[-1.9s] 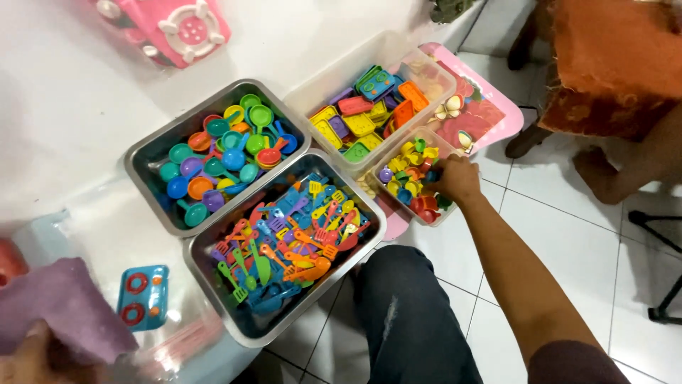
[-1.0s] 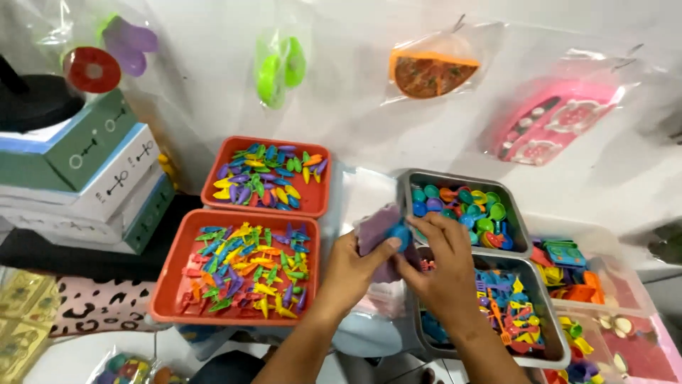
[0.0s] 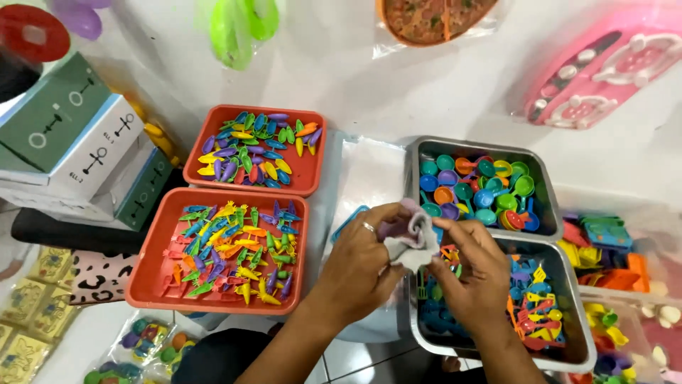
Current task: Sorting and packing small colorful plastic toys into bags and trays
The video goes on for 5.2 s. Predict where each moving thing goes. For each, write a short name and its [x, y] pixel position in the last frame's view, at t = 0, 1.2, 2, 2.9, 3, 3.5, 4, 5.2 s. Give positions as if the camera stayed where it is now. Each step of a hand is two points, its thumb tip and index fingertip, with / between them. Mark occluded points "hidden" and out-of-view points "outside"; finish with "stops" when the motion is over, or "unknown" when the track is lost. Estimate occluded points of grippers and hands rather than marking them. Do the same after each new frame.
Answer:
purple and grey cloth: [411, 237] [403, 224] [398, 242] [391, 242] [390, 243] [401, 269] [391, 256] [392, 262]
small blue toy pot: [437, 235] [432, 230] [419, 244] [408, 251] [409, 249] [418, 258] [405, 243] [404, 250]
left hand: [407, 263]/[416, 241] [394, 236]/[417, 226] [401, 249]/[403, 234] [382, 244]/[390, 228] [383, 244]/[393, 229] [394, 255]/[405, 239] [386, 245]/[390, 230] [383, 239]/[402, 239]
right hand: [429, 253]/[436, 217] [425, 247]/[439, 215] [411, 267]/[417, 234] [412, 254]/[402, 236] [413, 250]/[404, 240] [425, 244]/[411, 266] [413, 246]/[402, 229] [407, 248]/[401, 237]

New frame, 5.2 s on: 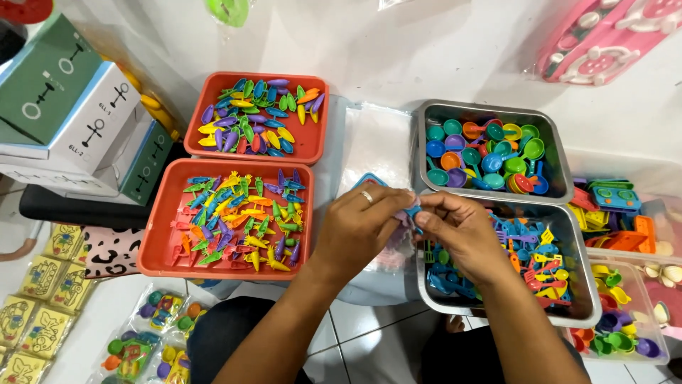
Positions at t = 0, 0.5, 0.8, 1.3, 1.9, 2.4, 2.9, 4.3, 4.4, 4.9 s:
purple and grey cloth: [403, 226] [410, 223] [409, 226] [415, 236] [411, 233] [396, 205] [404, 201] [330, 153] [333, 156] [343, 162]
small blue toy pot: [413, 215] [427, 215] [425, 220] [430, 225] [424, 216] [419, 209] [419, 217] hidden hidden hidden
left hand: [393, 204]/[412, 202] [410, 214]/[420, 195] [396, 215]/[418, 200] [412, 220]/[423, 202] [409, 210]/[421, 206] [401, 212]/[399, 194] [416, 219]/[412, 207] [320, 142]/[322, 144] [324, 146]/[326, 148] [331, 151]/[334, 150]
right hand: [417, 213]/[410, 203] [431, 218]/[419, 206] [426, 216]/[416, 213] [425, 214]/[420, 205] [425, 218]/[407, 194] [418, 228]/[423, 178] [409, 232]/[418, 198] [494, 150]/[496, 139] [497, 151]/[495, 136] [474, 141]/[485, 111]

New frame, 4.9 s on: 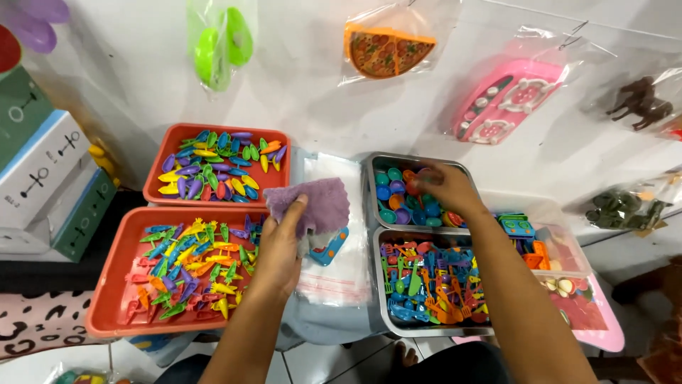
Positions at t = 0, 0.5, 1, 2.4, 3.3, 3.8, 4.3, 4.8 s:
purple and grey cloth: [311, 206] [311, 206] [358, 235] [387, 260] [397, 256] [376, 246] [369, 255] [379, 250]
left hand: [303, 196]/[301, 196] [298, 198]/[300, 197] [375, 237]/[372, 221] [375, 247]/[379, 246] [391, 258]/[393, 251] [377, 252]/[368, 231] [362, 244]/[373, 250] [367, 255]/[373, 243]
right hand: [413, 185]/[419, 162] [410, 197]/[411, 197] [401, 226]/[392, 229] [390, 263]/[397, 268] [398, 268]/[395, 264] [398, 269]/[391, 258] [391, 266]/[383, 256] [402, 259]/[394, 246]

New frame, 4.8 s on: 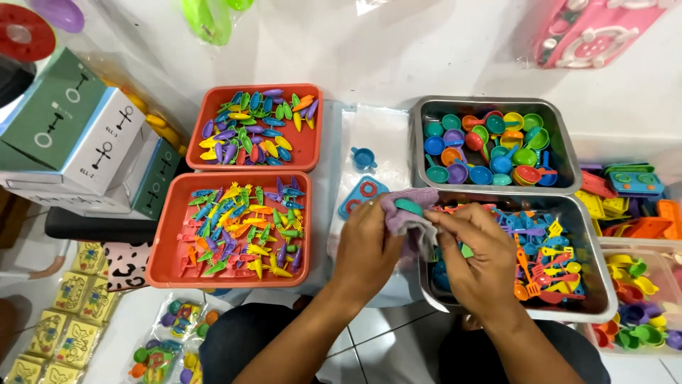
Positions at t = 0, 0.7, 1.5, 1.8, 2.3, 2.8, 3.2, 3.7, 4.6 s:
purple and grey cloth: [410, 217] [422, 230] [408, 256] [410, 249] [419, 249] [406, 216] [419, 218] [408, 231] [438, 243]
teal toy frying pan: [409, 207] hidden hidden [427, 230] hidden hidden hidden hidden [450, 204]
left hand: [396, 222]/[404, 208] [408, 222]/[420, 216] [399, 238]/[399, 227] [402, 231]/[417, 221] [416, 234]/[399, 229] [400, 197]/[408, 211] [405, 204]/[430, 200] [397, 215]/[413, 220] [438, 237]/[425, 247]
right hand: [438, 227]/[428, 212] [440, 237]/[429, 231] [428, 227]/[419, 223] [433, 226]/[427, 222] [438, 226]/[429, 222] [425, 229]/[427, 222] [433, 242]/[427, 228] [431, 224]/[426, 211] [452, 213]/[439, 206]

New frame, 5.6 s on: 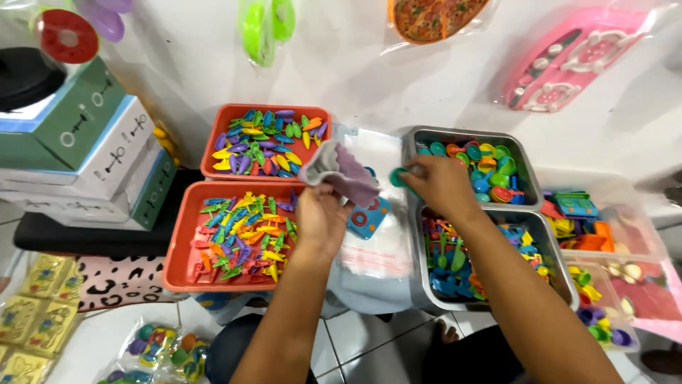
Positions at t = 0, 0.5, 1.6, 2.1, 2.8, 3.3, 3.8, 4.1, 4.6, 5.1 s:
purple and grey cloth: [341, 175] [342, 176] [357, 184] [373, 190] [402, 217] [418, 219] [420, 235] [421, 248] [415, 241] [420, 234]
blue toy utensil set: hidden hidden [504, 213] [484, 199] [440, 207] [467, 234] [480, 257] [471, 264] [472, 262] [469, 257]
left hand: [332, 184]/[333, 166] [322, 174]/[333, 163] [342, 177]/[354, 170] [356, 183]/[367, 178] [365, 182]/[402, 192] [412, 221]/[419, 196] [436, 232]/[443, 211] [440, 238]/[452, 219] [414, 227]/[422, 208] [404, 227]/[416, 208]
right hand: [403, 176]/[407, 166] [454, 240]/[452, 220] [524, 226]/[524, 195] [510, 220]/[512, 208] [465, 209]/[462, 187] [449, 230]/[445, 207] [452, 240]/[445, 218] [442, 246]/[436, 222] [451, 238]/[441, 211] [445, 241]/[451, 234]

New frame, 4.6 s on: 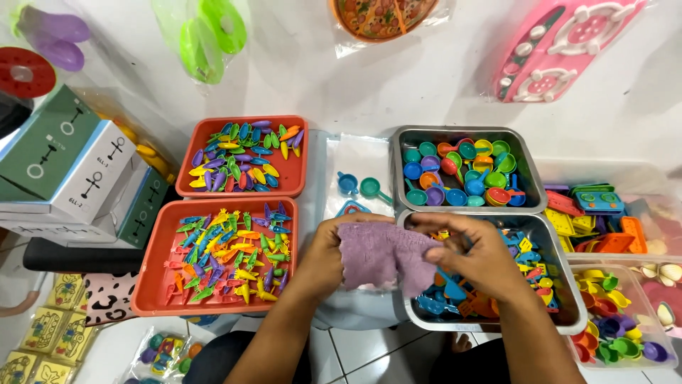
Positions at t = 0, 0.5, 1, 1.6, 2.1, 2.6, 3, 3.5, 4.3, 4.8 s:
purple and grey cloth: [386, 256] [394, 248] [395, 235] [412, 257] [391, 240] [401, 247] [398, 256] [412, 263] [414, 270] [414, 270]
blue toy utensil set: [448, 279] [447, 272] [452, 257] [430, 256] [421, 242] [424, 241] [424, 246] [438, 254] [441, 268] [443, 271]
left hand: [382, 242]/[390, 220] [375, 241]/[386, 220] [378, 227]/[375, 223] [428, 261]/[420, 241] [411, 245]/[400, 238] [393, 237]/[391, 252] [402, 248]/[408, 237] [410, 248]/[391, 268] [406, 251]/[405, 264] [410, 247]/[425, 254]
right hand: [424, 253]/[417, 221] [423, 254]/[429, 246] [436, 228]/[437, 209] [433, 216]/[436, 213] [416, 238]/[414, 229] [424, 230]/[424, 224] [425, 231]/[427, 227] [421, 232]/[423, 220] [420, 240]/[407, 226] [423, 245]/[403, 234]

